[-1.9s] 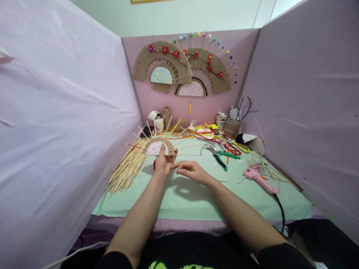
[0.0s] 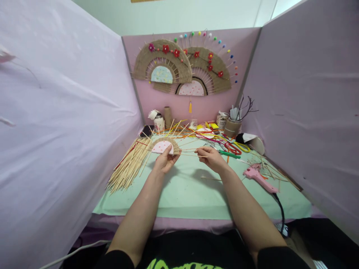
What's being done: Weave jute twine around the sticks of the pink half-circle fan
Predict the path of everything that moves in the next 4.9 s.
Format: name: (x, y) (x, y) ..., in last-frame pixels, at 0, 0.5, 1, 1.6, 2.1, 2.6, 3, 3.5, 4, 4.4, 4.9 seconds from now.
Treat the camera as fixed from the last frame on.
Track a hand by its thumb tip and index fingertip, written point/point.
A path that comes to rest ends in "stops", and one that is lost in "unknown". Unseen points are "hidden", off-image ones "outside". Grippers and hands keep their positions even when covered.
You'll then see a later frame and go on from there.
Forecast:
pink half-circle fan with sticks and red tassel: (164, 146) (166, 146) (165, 147) (162, 145) (168, 145) (171, 147) (172, 147) (177, 150) (175, 149) (172, 146) (168, 145)
strand of jute twine: (188, 151) (190, 151) (191, 150) (179, 155) (192, 151) (195, 158) (197, 160) (194, 153) (193, 152) (193, 147) (202, 142)
left hand: (171, 146)/(172, 144) (172, 146)/(175, 145) (170, 145)/(174, 143) (173, 144)/(172, 142) (180, 148)/(180, 146) (180, 150)/(184, 149) (181, 150)/(185, 151) (185, 155)/(189, 154) (183, 154)/(187, 153) (179, 150)/(184, 148) (180, 148)/(179, 145)
right hand: (197, 149)/(195, 153) (199, 150)/(198, 152) (204, 147)/(200, 147) (182, 158)/(180, 154) (196, 150)/(195, 153) (199, 156)/(197, 160) (203, 159)/(199, 162) (192, 152)/(191, 154) (195, 151)/(194, 153) (201, 147)/(198, 149) (216, 138)/(212, 142)

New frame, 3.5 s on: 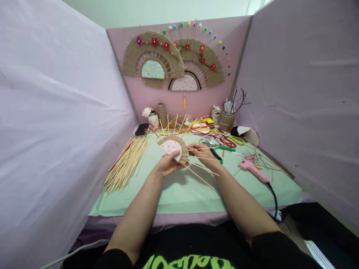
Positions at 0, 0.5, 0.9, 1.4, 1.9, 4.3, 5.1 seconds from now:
pink half-circle fan with sticks and red tassel: (172, 147) (170, 147) (166, 144) (163, 143) (171, 147) stops
strand of jute twine: (188, 149) (188, 148) (188, 143) (196, 138) (187, 146) (190, 145) (190, 144)
left hand: (181, 152)/(184, 150) (178, 151)/(182, 150) (174, 147)/(179, 145) (175, 145)/(174, 142) (182, 150)/(180, 147) (185, 151)/(182, 145) (185, 152)/(183, 147)
right hand: (187, 148)/(186, 151) (190, 148)/(189, 149) (196, 143)/(193, 145) (210, 133)/(206, 137) (187, 145)/(185, 146) (191, 145)/(191, 147) (190, 146)/(187, 149)

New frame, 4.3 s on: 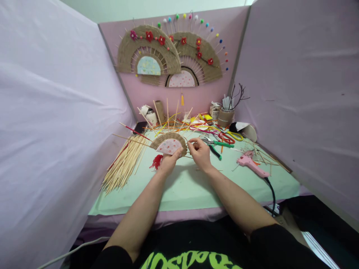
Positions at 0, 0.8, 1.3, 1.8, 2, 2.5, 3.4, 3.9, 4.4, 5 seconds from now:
strand of jute twine: (188, 142) (188, 142) (184, 141) (192, 142) (187, 144) (189, 144) (189, 145) (198, 133) (188, 140) (188, 139)
left hand: (182, 148)/(180, 143) (183, 149)/(181, 145) (178, 146)/(177, 140) (176, 147)/(182, 145) (180, 150)/(184, 148) (181, 150)/(186, 148) (182, 153)/(186, 149) (176, 145)/(176, 137) (182, 151)/(179, 144) (184, 152)/(183, 146)
right hand: (188, 143)/(189, 144) (188, 143)/(185, 146) (189, 146)/(184, 140) (199, 137)/(199, 135) (188, 148)/(186, 144) (188, 145)/(189, 145) (188, 145)/(189, 145) (212, 129)/(211, 130) (190, 140)/(188, 139) (188, 140)/(187, 141)

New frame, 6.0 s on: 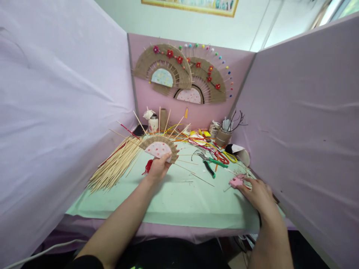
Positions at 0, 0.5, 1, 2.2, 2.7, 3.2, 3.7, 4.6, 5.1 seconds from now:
pink half-circle fan with sticks and red tassel: (159, 149) (160, 149) (163, 150) (167, 153) (166, 153) (167, 154) (167, 153) stops
pink hot glue gun: (241, 182) (243, 184) (248, 167) (206, 161) (204, 166) (201, 168) (200, 168) (200, 168) (208, 166)
left hand: (172, 153)/(171, 143) (173, 153)/(174, 146) (175, 155)/(175, 148) (180, 161)/(181, 153) (180, 160)/(180, 153) (179, 160)/(180, 153) (179, 160)/(180, 154) (179, 160)/(179, 153) (178, 158)/(180, 150)
right hand: (239, 182)/(243, 178) (241, 186)/(246, 187) (249, 173)/(239, 170) (210, 167)/(198, 167) (207, 172)/(195, 172) (203, 175)/(194, 173) (202, 176)/(194, 175) (202, 176)/(194, 175) (210, 176)/(203, 171)

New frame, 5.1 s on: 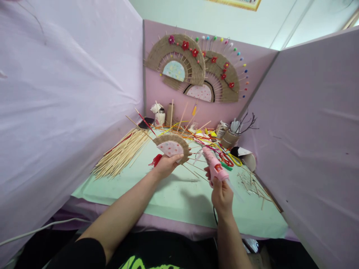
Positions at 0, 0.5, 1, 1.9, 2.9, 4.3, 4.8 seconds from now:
pink half-circle fan with sticks and red tassel: (171, 146) (166, 144) (168, 147) (177, 155) (178, 157) (182, 162) (167, 143)
pink hot glue gun: (215, 166) (246, 181) (246, 184) stops
left hand: (184, 155)/(187, 147) (177, 148)/(181, 142) (181, 151)/(179, 145) (186, 157)/(187, 149) (187, 157)/(188, 150) (188, 162)/(193, 155) (180, 149)/(184, 144)
right hand: (216, 176)/(208, 170) (242, 180)/(248, 181) (200, 152)/(200, 151) (196, 151)/(195, 148) (197, 150)/(195, 151) (197, 151)/(198, 150) (210, 150)/(209, 150)

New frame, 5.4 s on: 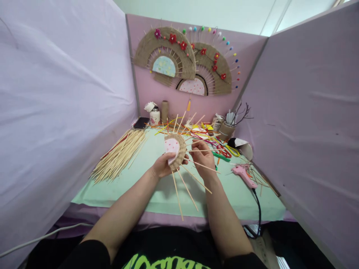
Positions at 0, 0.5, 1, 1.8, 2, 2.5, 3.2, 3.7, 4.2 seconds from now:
pink half-circle fan with sticks and red tassel: (173, 149) (176, 151) (176, 151) (175, 150) (174, 150) (172, 148) (170, 143) (184, 138) (179, 138)
right hand: (193, 148)/(193, 143) (190, 149)/(190, 148) (191, 148)/(190, 151) (190, 148)/(189, 150) (189, 148)/(188, 151) (188, 146)/(183, 147) (182, 149)/(181, 148) (195, 144)/(195, 145) (178, 153)/(179, 144)

